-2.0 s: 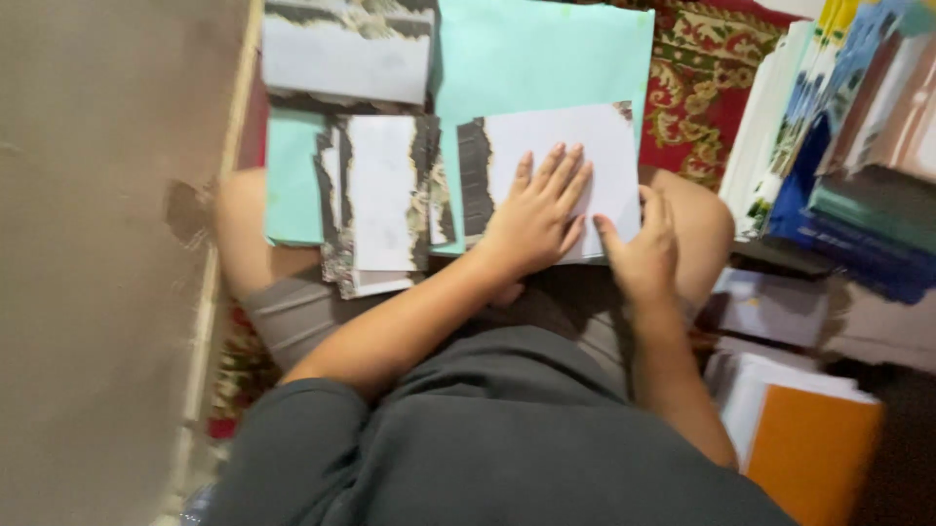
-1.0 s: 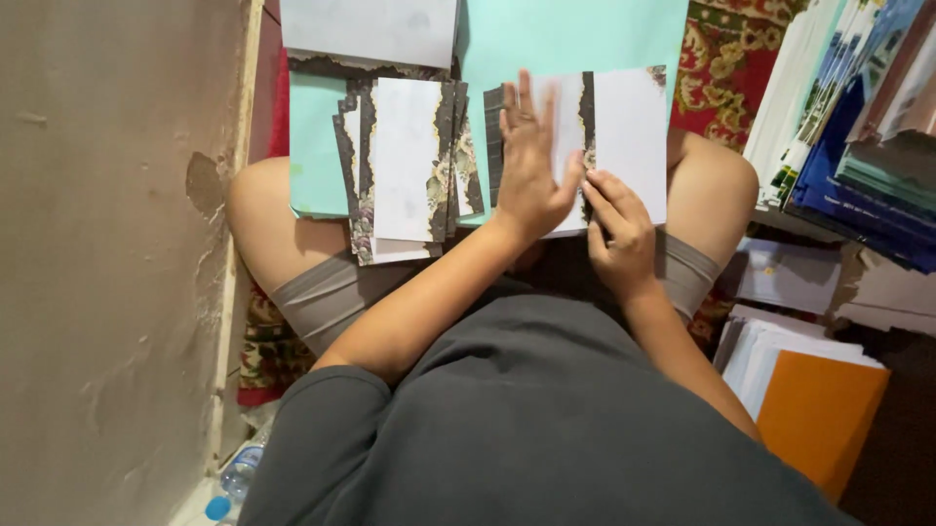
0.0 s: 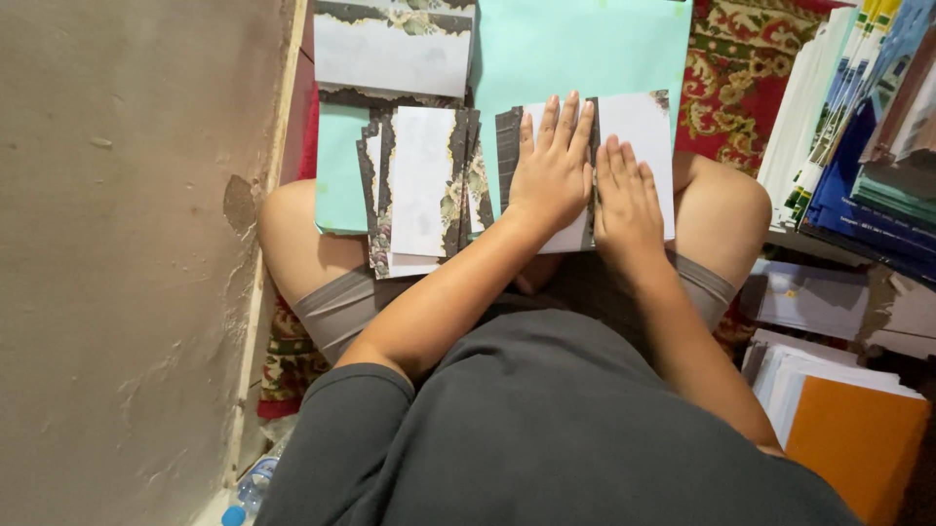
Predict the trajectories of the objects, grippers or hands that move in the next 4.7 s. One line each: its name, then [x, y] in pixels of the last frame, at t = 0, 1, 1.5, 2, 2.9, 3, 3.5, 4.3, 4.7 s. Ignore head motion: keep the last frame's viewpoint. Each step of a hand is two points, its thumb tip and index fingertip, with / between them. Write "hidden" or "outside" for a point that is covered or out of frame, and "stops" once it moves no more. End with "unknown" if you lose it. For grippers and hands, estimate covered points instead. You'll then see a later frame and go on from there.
left hand: [588, 162]/[590, 105] [585, 161]/[585, 106] [585, 161]/[585, 107] [587, 163]/[586, 106] [590, 179]/[591, 127] [587, 178]/[589, 123] [586, 164]/[580, 110] [584, 160]/[579, 109] [592, 156]/[588, 106]
right hand: [602, 197]/[602, 147] [602, 158]/[596, 102] [600, 170]/[597, 117] [608, 220]/[596, 171] [602, 163]/[598, 111] [601, 165]/[596, 111] [603, 177]/[587, 125] [600, 165]/[598, 108] [599, 191]/[600, 144]

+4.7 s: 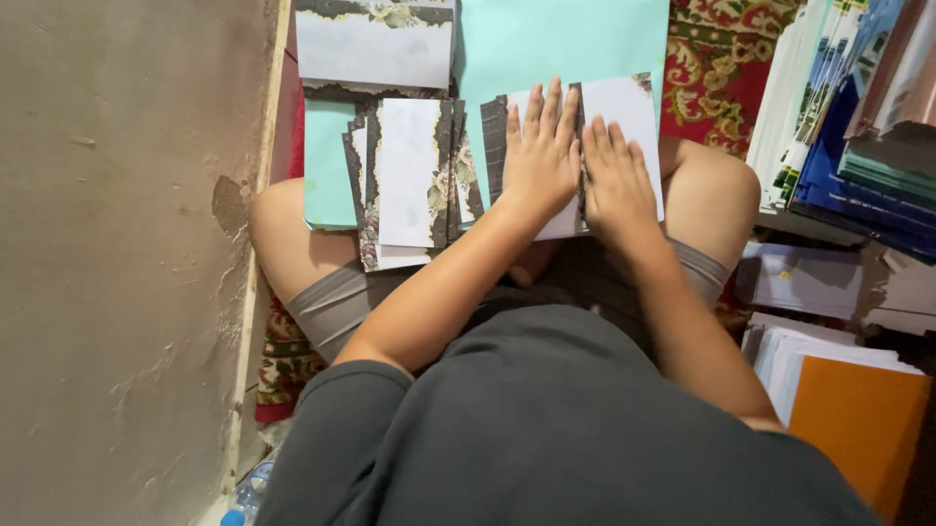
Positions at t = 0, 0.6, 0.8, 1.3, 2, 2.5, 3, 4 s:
white floral-bordered invitation card: [547, 161] [548, 165] [549, 159] [549, 160] [549, 163] [428, 170] [426, 184] [426, 184]
left hand: [578, 141]/[573, 90] [576, 139]/[567, 87] [573, 186]/[573, 132] [580, 160]/[573, 105] [552, 232]/[594, 197] [491, 267]/[495, 225] [592, 180]/[602, 129] [611, 157]/[590, 123]
right hand: [588, 176]/[587, 129] [596, 198]/[589, 147] [589, 132]/[581, 79] [596, 223]/[594, 174] [617, 192]/[597, 174] [611, 198]/[602, 177] [603, 209]/[607, 172] [607, 211]/[605, 167]

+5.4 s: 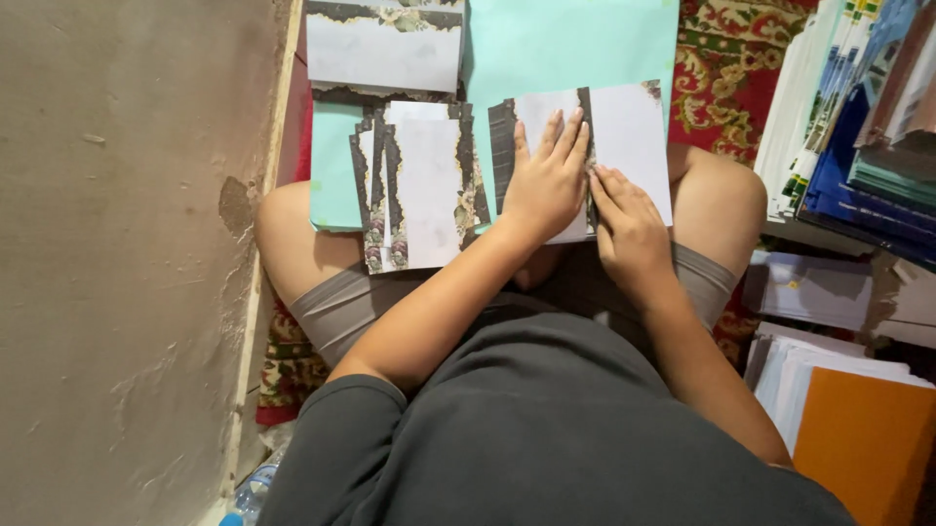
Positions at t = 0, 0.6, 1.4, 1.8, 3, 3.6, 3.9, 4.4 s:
left hand: [588, 172]/[587, 125] [583, 152]/[580, 104] [583, 158]/[577, 103] [583, 152]/[576, 99] [579, 139]/[573, 92] [582, 132]/[572, 85] [583, 131]/[568, 81] [588, 131]/[583, 80]
right hand: [606, 218]/[591, 177] [601, 194]/[592, 141] [593, 160]/[589, 105] [604, 227]/[596, 174] [599, 203]/[595, 152] [597, 175]/[597, 126] [607, 206]/[598, 151] [602, 206]/[598, 156]

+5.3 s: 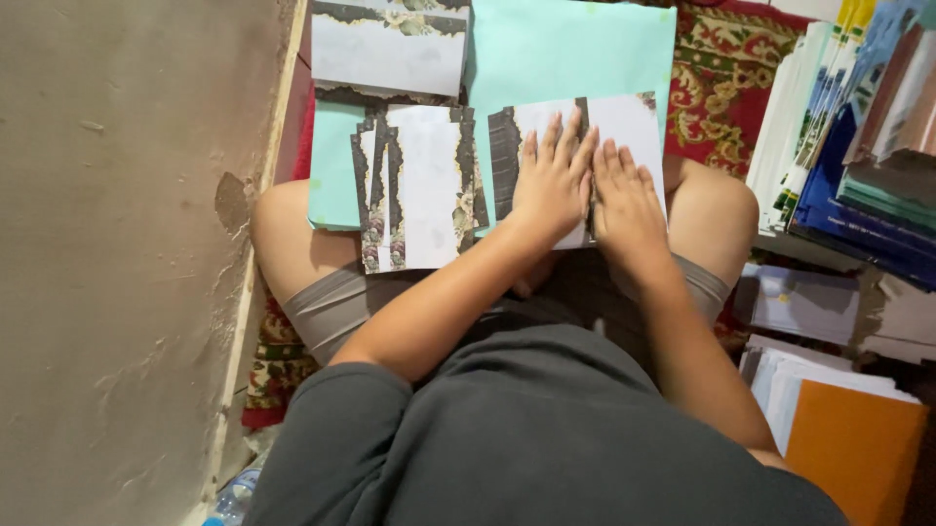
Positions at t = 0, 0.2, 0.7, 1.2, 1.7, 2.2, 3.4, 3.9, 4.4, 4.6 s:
white floral-bordered invitation card: [551, 172] [552, 170] [542, 187] [457, 170] [429, 184] [430, 176] [384, 169] [398, 86] [380, 81] hidden
loose pile of folded invitation cards: [418, 188] [418, 188] [418, 188] [418, 188] [427, 182] [435, 179] [417, 154] [419, 75] [405, 79] [407, 110]
thick stack of folded invitation cards: [389, 47] [389, 47] [389, 47] [389, 47] [389, 47] [389, 47] [389, 47] [389, 47] [346, 14] [361, 61]
left hand: [593, 170]/[595, 124] [582, 198]/[589, 148] [546, 282]/[591, 197] [487, 247]/[506, 217] [354, 222]/[335, 234] [392, 231]/[393, 241] [283, 142]/[252, 113] outside/[308, 6] [311, 48]/[275, 13] [328, 113]/[253, 54]
right hand: [602, 205]/[597, 152] [600, 163]/[590, 113] [602, 152]/[587, 113] [602, 158]/[589, 117] [489, 222]/[486, 169] [461, 210]/[468, 166] [455, 158]/[467, 142] [446, 57]/[467, 41] [406, 70]/[421, 30] [424, 104]/[436, 71]

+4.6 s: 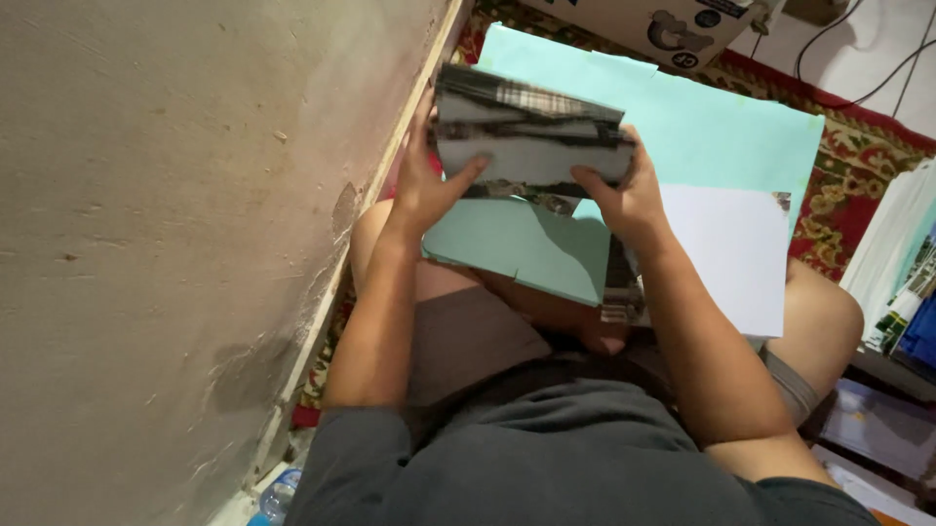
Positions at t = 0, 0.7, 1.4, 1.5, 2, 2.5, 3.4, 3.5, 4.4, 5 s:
loose pile of folded invitation cards: [529, 153] [523, 194] [516, 211] [513, 212] [518, 210] [519, 202] [533, 199] [533, 202] [549, 86] [549, 81]
thick stack of folded invitation cards: [529, 114] [516, 181] [507, 204] [503, 207] [509, 203] [512, 188] [531, 186] [531, 191] [549, 92] [549, 86]
left hand: [485, 156]/[429, 88] [498, 203]/[414, 134] [476, 230]/[464, 215] [485, 229]/[444, 208] [485, 222]/[476, 202] [498, 228]/[410, 149] [492, 208]/[467, 170] [489, 213]/[470, 179] [515, 76]/[472, 62] [703, 269]/[727, 240]
right hand: [578, 165]/[597, 136] [556, 213]/[588, 148] [561, 212]/[683, 164] [560, 212]/[605, 164] [559, 213]/[563, 175] [568, 205]/[590, 156] [572, 206]/[588, 170] [569, 208]/[587, 174] [588, 102]/[617, 105] [745, 272]/[786, 250]

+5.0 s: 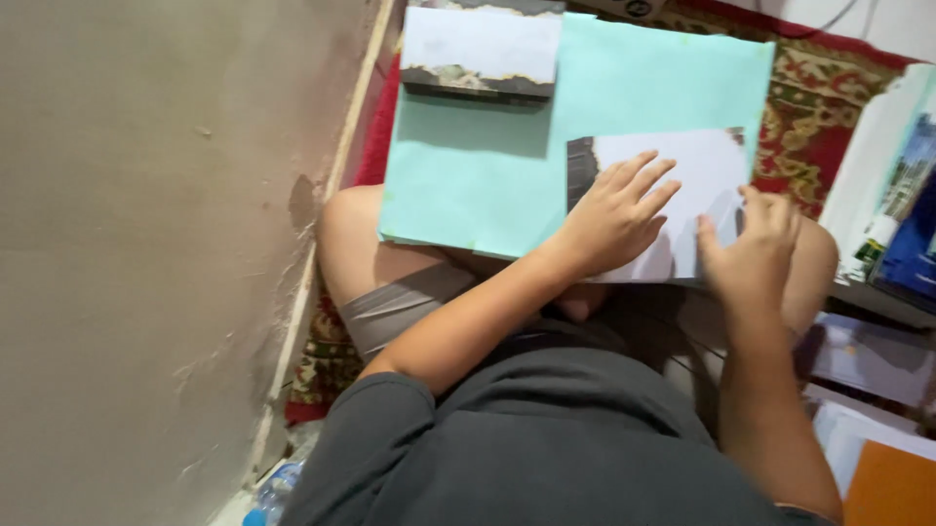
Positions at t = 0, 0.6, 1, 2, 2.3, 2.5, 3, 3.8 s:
white floral-bordered invitation card: [661, 205] [667, 207] [635, 207] [623, 206] stops
left hand: [658, 218]/[676, 184] [653, 237]/[676, 181] [624, 192]/[627, 130] [650, 209]/[658, 147] [647, 201]/[658, 142] [646, 200]/[658, 143] [661, 178]/[668, 129] [663, 202]/[669, 149]
right hand: [704, 216]/[742, 188] [697, 257]/[738, 214] [657, 260]/[649, 238] [672, 228]/[660, 175] [672, 255]/[666, 201] [666, 197]/[664, 140] [670, 238]/[669, 181] [658, 199]/[668, 146]

